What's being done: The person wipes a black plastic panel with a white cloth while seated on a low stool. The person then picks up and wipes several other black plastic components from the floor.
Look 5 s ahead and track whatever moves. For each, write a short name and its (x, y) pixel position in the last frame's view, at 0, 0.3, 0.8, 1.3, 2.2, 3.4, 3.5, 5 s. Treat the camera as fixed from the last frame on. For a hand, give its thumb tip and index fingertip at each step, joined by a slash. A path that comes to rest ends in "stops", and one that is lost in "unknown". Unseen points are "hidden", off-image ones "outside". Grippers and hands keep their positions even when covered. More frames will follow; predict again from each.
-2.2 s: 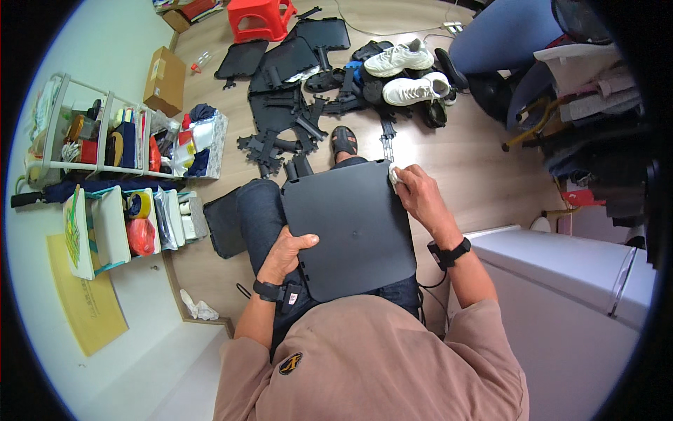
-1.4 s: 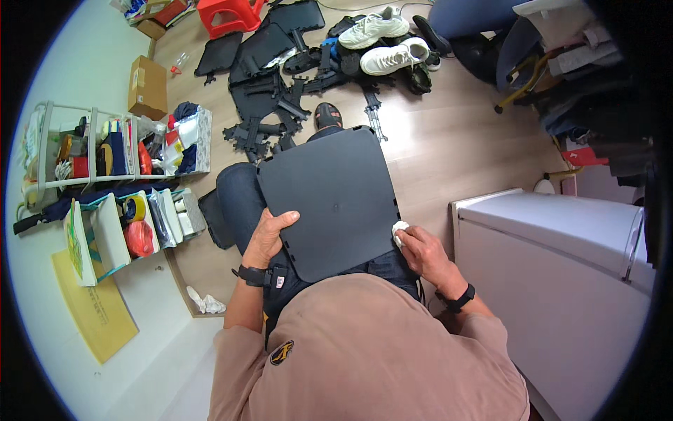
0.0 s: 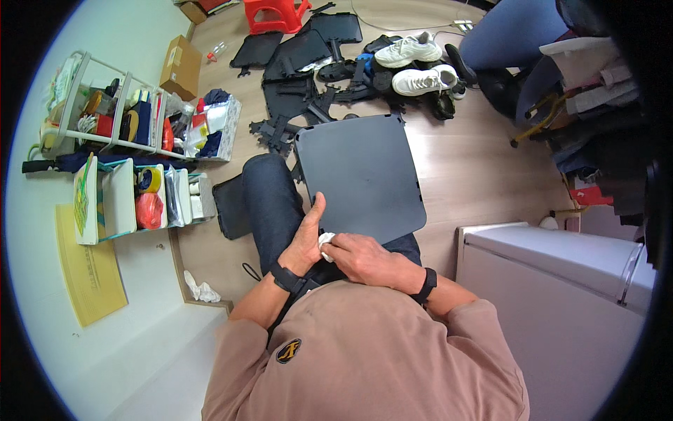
black plastic panel: (360, 179) (373, 189) (374, 189) (372, 192) (363, 191) stops
small white wiping cloth: (326, 245) (328, 226) (323, 180) (336, 128) (414, 197) (359, 219) (367, 210) (394, 133)
left hand: (318, 193)/(340, 197) (314, 193)/(342, 199) (326, 203)/(338, 196) (343, 214)/(339, 197) (337, 215)/(333, 194) stops
right hand: (336, 260)/(324, 249) (339, 242)/(327, 230) (335, 195)/(325, 183) (347, 139)/(337, 131) (418, 210)/(414, 195) (366, 237)/(359, 227) (374, 226)/(367, 216) (398, 143)/(394, 132)

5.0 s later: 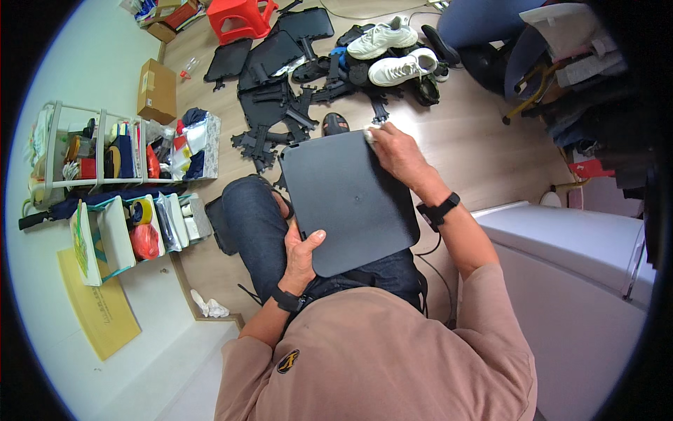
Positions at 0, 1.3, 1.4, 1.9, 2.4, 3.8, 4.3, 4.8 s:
black plastic panel: (349, 202) (206, 221) (222, 222) (226, 218) (237, 224) (219, 202) stops
small white wiping cloth: (371, 134) (360, 134) (355, 126) (304, 114) (299, 151) (239, 186) (242, 176) (259, 168)
black plastic panel: (266, 105) (266, 105) (266, 105) (266, 105) (266, 105) (271, 109) (266, 110) (269, 141)
left hand: (323, 233)/(315, 208) (220, 259)/(211, 247) (234, 261)/(227, 249) (246, 246)/(243, 242) (272, 240)/(263, 244) (235, 180)/(237, 178) (242, 165)/(246, 167) (259, 149)/(262, 154)
right hand: (377, 144)/(371, 133) (358, 137)/(351, 132) (352, 131)/(346, 127) (306, 117)/(304, 118) (297, 152)/(297, 154) (298, 100)/(302, 99) (292, 102)/(296, 107) (298, 142)/(306, 152)

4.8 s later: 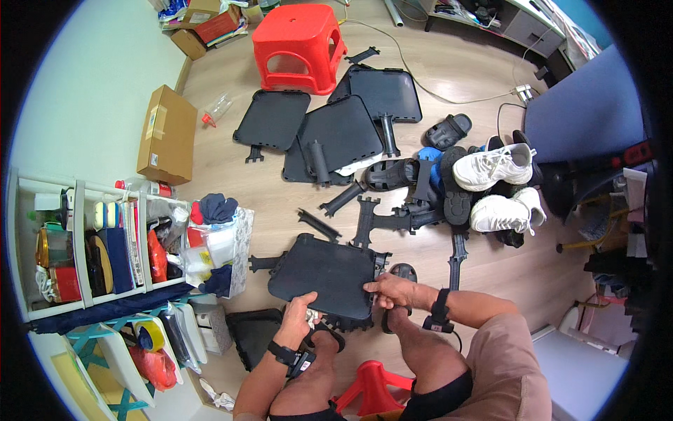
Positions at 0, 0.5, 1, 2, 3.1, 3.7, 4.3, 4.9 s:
small white wiping cloth: (312, 317) (271, 328) hidden hidden hidden hidden (313, 315) (300, 321)
black plastic panel: (326, 277) (289, 284) (281, 287) (289, 300) (303, 299) (300, 300) (343, 272) (339, 281)
black plastic panel: (339, 134) (339, 136) (329, 177) (348, 252) stops
black plastic panel: (298, 163) (298, 163) (298, 163) (298, 163) (298, 163) (314, 154) (380, 250) (390, 250)
white fabric with emblem: (360, 165) (360, 165) (360, 165) (343, 158) (218, 248) stops
left hand: (313, 290)/(315, 294) (269, 306)/(273, 302) (256, 319)/(255, 305) (260, 329)/(263, 315) (280, 327)/(287, 319) (275, 330)/(277, 319) (319, 296)/(319, 298) (302, 306)/(305, 305)
right hand: (364, 286)/(371, 299) (379, 146)/(385, 150) (374, 201)/(373, 198) (365, 167)/(365, 161) (328, 186)/(327, 175) (355, 165)/(357, 169) (407, 250)/(400, 242) (377, 128)/(382, 122)

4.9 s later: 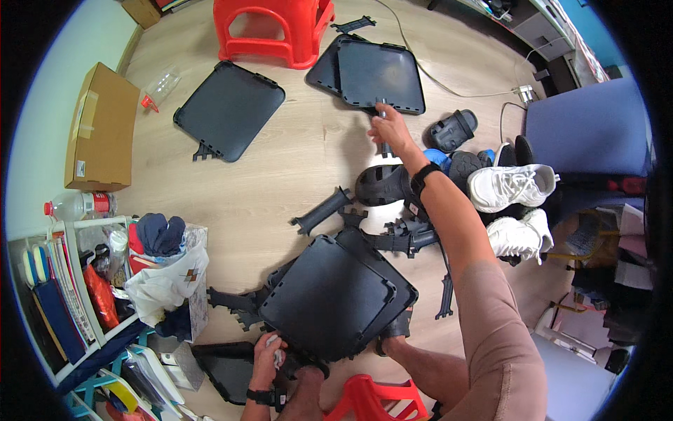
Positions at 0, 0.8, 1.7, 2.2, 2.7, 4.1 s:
small white wiping cloth: (278, 354) (266, 380) (262, 373) (265, 365) (262, 376) (221, 327)
pair of black plastic panels: (373, 76) (382, 82) (341, 188) (380, 287) (373, 293) (373, 293)
black plastic panel: (229, 111) (229, 111) (229, 111) (229, 111) (224, 111) (371, 117)
left hand: (277, 338)/(280, 333) (266, 372)/(268, 366) (261, 362)/(264, 357) (264, 355)/(266, 350) (260, 365)/(262, 359) (229, 324)/(230, 320)
right hand: (369, 118)/(373, 109) (369, 110)/(363, 87) (376, 241)/(371, 234) (381, 323)/(367, 321) (231, 164)/(242, 150) (427, 156)/(425, 143)

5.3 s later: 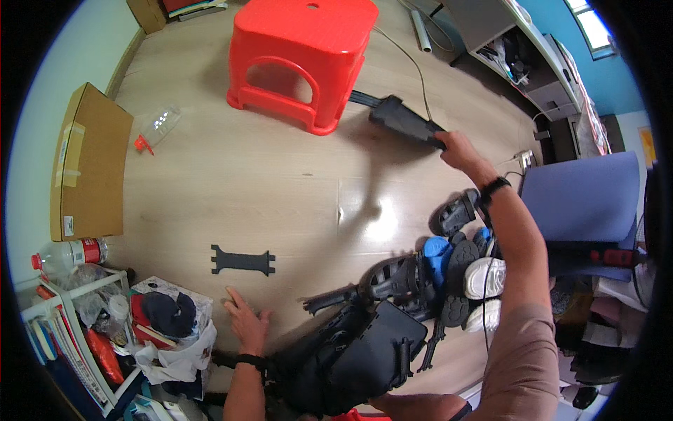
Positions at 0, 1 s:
black plastic panel: (408, 122) (395, 258)
black plastic connector: (364, 99) (347, 197)
left hand: (266, 313)/(225, 289) (244, 332)/(224, 316)
right hand: (445, 152)/(433, 141) (440, 264)/(427, 259)

